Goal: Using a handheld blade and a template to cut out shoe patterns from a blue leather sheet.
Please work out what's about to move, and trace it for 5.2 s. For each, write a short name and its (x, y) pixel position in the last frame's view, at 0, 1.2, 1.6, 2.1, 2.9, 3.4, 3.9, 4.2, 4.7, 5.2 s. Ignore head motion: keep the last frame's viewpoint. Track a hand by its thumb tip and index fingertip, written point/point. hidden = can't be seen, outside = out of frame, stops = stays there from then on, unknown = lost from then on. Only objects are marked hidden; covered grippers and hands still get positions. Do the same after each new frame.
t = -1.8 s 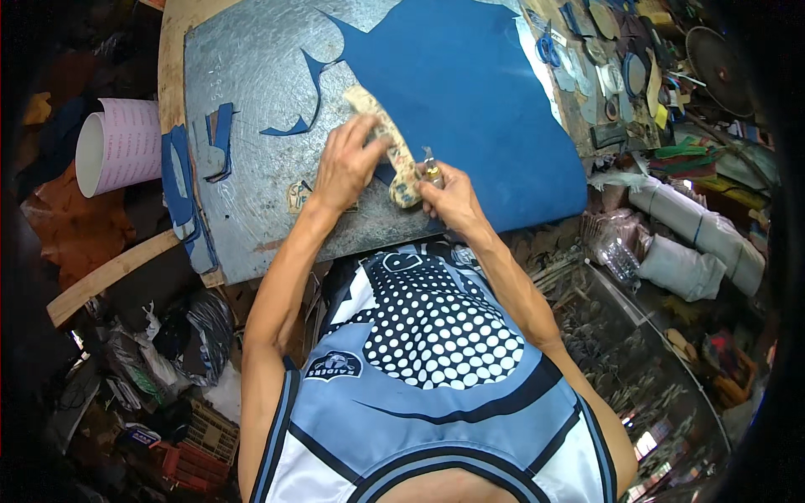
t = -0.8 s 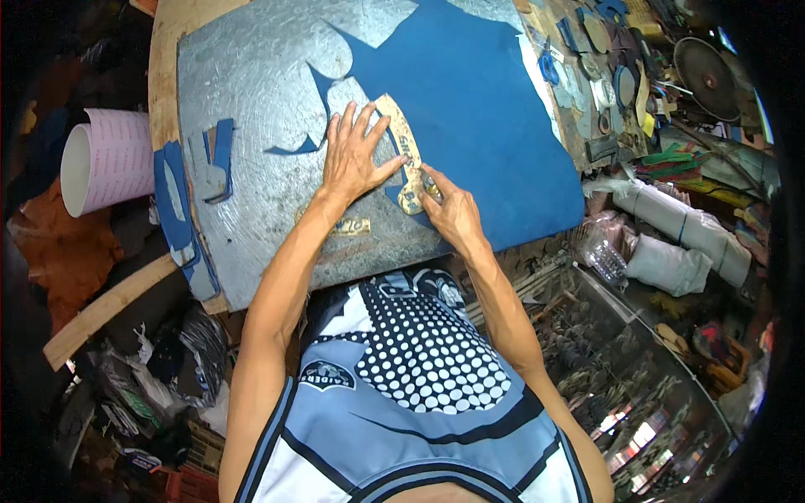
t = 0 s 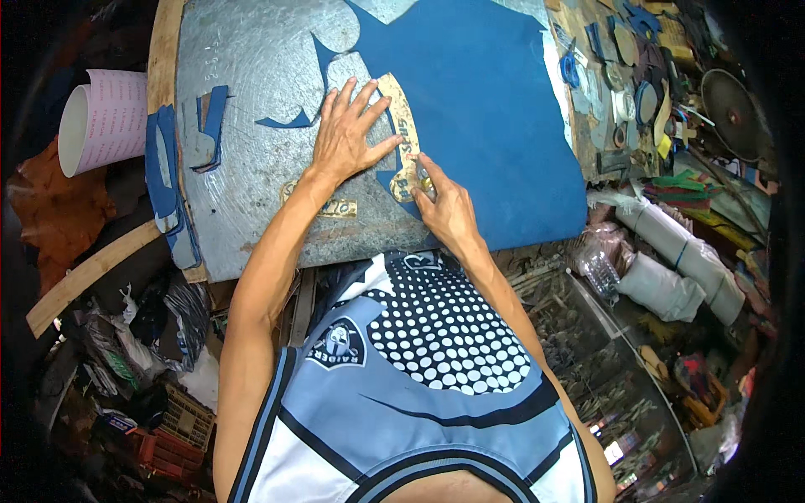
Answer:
curved shoe pattern template: (405, 133) (411, 135) (409, 149) (417, 169) (418, 176) (415, 127) (418, 142) (418, 142) (421, 154) (422, 150)
handheld cutting blade: (425, 184) (467, 188) (405, 118) (400, 103) (402, 108) (414, 161) (419, 200) (417, 200) (399, 195) (395, 201)
left hand: (399, 140)/(387, 100) (404, 137)/(393, 101) (462, 73)/(424, 83) (483, 102)/(437, 83) (475, 93)/(437, 82) (395, 169)/(412, 129) (399, 174)/(418, 122) (402, 171)/(418, 123) (413, 155)/(419, 122) (413, 155)/(421, 121)
right hand: (418, 190)/(423, 156) (472, 201)/(468, 171) (409, 129)/(403, 112) (400, 109)/(396, 89) (407, 117)/(404, 102) (415, 165)/(417, 147) (417, 199)/(423, 180) (414, 198)/(422, 181) (394, 197)/(412, 185) (389, 200)/(408, 189)

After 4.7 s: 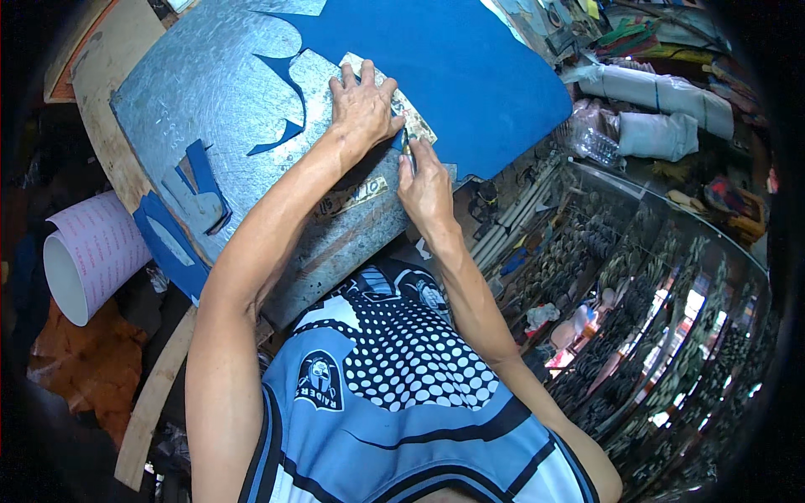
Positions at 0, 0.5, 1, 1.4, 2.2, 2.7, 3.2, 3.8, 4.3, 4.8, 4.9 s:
curved shoe pattern template: (405, 111) (404, 107) (403, 106) (398, 103) (396, 102) (393, 101) (391, 103) (389, 106) (385, 102) (392, 106) (392, 106)
handheld cutting blade: (409, 153) (408, 161) (415, 171) (425, 173) (435, 163) (437, 156) (436, 146) (443, 137) (449, 120) (372, 64) (373, 63)
left hand: (399, 116)/(387, 85) (399, 116)/(388, 84) (399, 117)/(388, 86) (399, 120)/(387, 84) (407, 143)/(380, 87) (405, 143)/(379, 88) unknown
right hand: (406, 157)/(415, 140) (403, 162)/(413, 145) (411, 170)/(415, 153) (420, 173)/(420, 152) (438, 169)/(428, 152) (446, 163)/(433, 152) (451, 148)/(435, 143) (458, 130)/(442, 130) (463, 127)/(446, 124) (376, 66)/(365, 55) (376, 63)/(365, 52)

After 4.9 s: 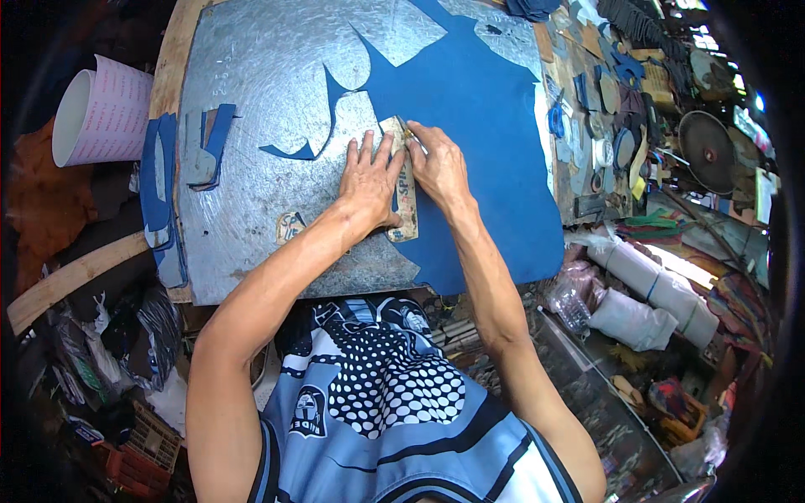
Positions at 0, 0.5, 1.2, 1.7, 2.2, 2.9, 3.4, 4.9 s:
curved shoe pattern template: (405, 184) (405, 184) (409, 181) (411, 178) (410, 180) hidden hidden (407, 164)
handheld cutting blade: (413, 138) (409, 137) (427, 259) (430, 263) (447, 157) (404, 119) (404, 115) (434, 229)
right hand: (415, 139)/(413, 124) (413, 138)/(411, 125) (426, 260)/(431, 244) (430, 264)/(435, 248) (444, 161)/(445, 146) (408, 121)/(398, 111) (413, 116)/(400, 107) (420, 226)/(426, 214)

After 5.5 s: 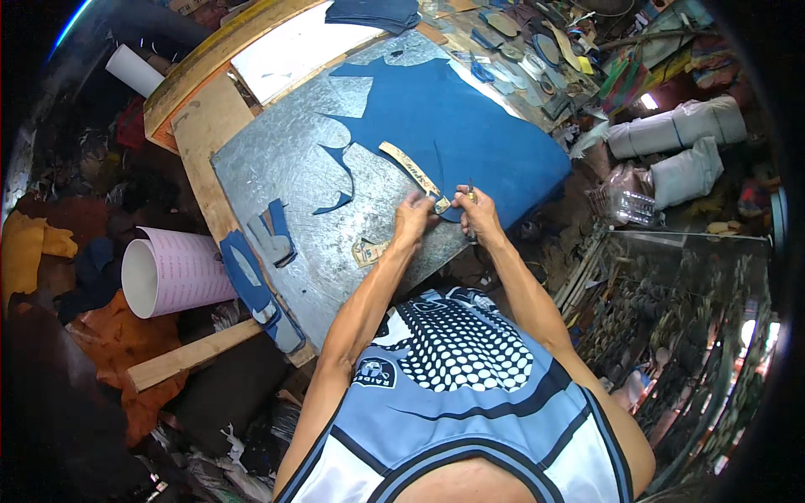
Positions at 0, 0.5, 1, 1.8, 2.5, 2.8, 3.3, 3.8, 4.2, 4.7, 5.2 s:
curved shoe pattern template: (416, 172) (396, 189) (381, 206) (374, 218) (398, 234) (394, 273) (447, 205) (531, 129) (529, 132) (538, 127) (458, 92)
handheld cutting blade: (470, 204) (471, 207) (467, 211) (413, 273) (436, 278) (431, 271) (475, 219) (547, 151) (546, 145) (554, 142) (481, 123)
large blue leather sheet: (453, 132) (453, 132) (453, 132) (453, 132) (453, 132) (453, 132) (453, 132) (453, 132) (441, 138) (439, 141) (408, 160)
curved blue leather cutout: hidden (373, 190) (362, 206) (345, 230) (246, 253) (239, 273) hidden hidden hidden hidden hidden
left hand: (429, 198)/(423, 189) (428, 219)/(427, 212) (406, 246)/(405, 234) (364, 254)/(355, 242) (254, 258)/(242, 251) (362, 262)/(380, 276) (412, 181)/(399, 173) (404, 208)/(389, 196) (349, 151)/(337, 151) (346, 140)/(337, 147) (262, 101)/(255, 107)
right hand: (457, 194)/(457, 189) (458, 192)/(458, 189) (450, 201)/(450, 205) (392, 266)/(393, 260) (413, 272)/(415, 269) (412, 273)/(411, 267) (457, 220)/(452, 217) (532, 138)/(532, 139) (533, 140)/(536, 137) (542, 141)/(546, 140) (459, 101)/(460, 105)

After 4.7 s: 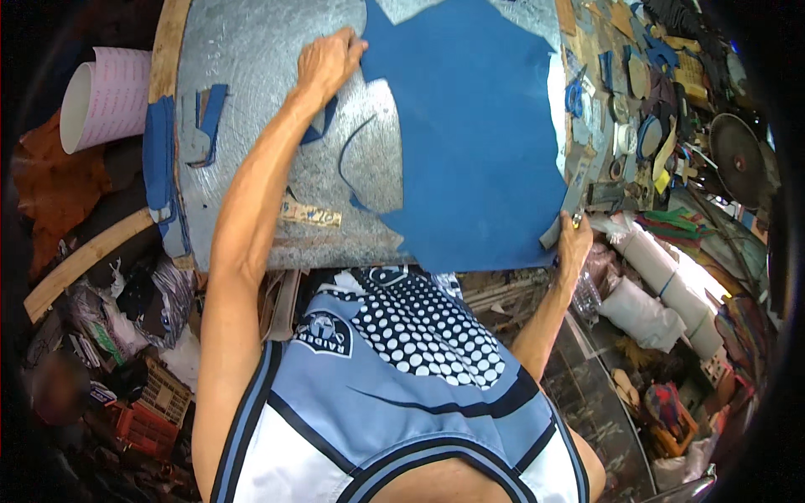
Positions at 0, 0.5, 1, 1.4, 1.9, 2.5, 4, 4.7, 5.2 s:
curved shoe pattern template: (574, 195) (535, 95) (537, 129) (533, 192) (536, 201) (506, 152) (375, 150) stops
handheld cutting blade: (574, 223) (527, 144) (542, 174) (542, 232) (546, 239) (518, 212) (405, 173) (404, 177) (405, 181)
large blue leather sheet: (468, 126) (419, 111) (430, 119) (430, 134) (433, 138) (425, 122) (436, 110) stops
left hand: (364, 48)/(349, 48) outside (352, 200)/(348, 186) (378, 237)/(366, 209) (398, 256)/(394, 246) (394, 202)/(382, 166) (371, 165)/(329, 120) (371, 167)/(337, 122) (371, 167)/(339, 122)
right hand: (565, 212)/(568, 211) (527, 105)/(524, 108) (532, 142)/(532, 148) (528, 208)/(529, 209) (532, 218)/(531, 215) (502, 188)/(508, 173) (394, 175)/(394, 144) (391, 182)/(393, 147) (393, 186)/(392, 149)

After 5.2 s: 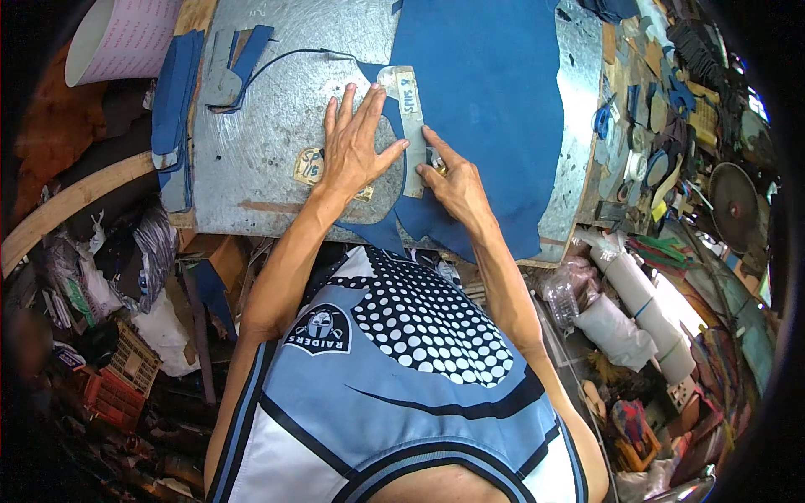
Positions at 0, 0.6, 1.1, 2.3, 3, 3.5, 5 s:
curved shoe pattern template: (413, 128) (411, 128) (412, 129) (421, 104) (419, 96) (422, 90) (415, 129)
handheld cutting blade: (436, 163) (431, 193) (432, 194) (388, 103) (389, 105) (391, 107) (408, 98)
left hand: (404, 143)/(382, 90) (402, 147)/(379, 94) (403, 147)/(386, 97) (466, 129)/(437, 96) (471, 130)/(440, 88) (484, 86)/(431, 69) (387, 100)/(410, 56)
right hand: (424, 167)/(428, 129) (418, 203)/(430, 156) (419, 202)/(430, 155) (383, 104)/(391, 94) (385, 104)/(394, 87) (389, 109)/(398, 95) (424, 110)/(413, 96)

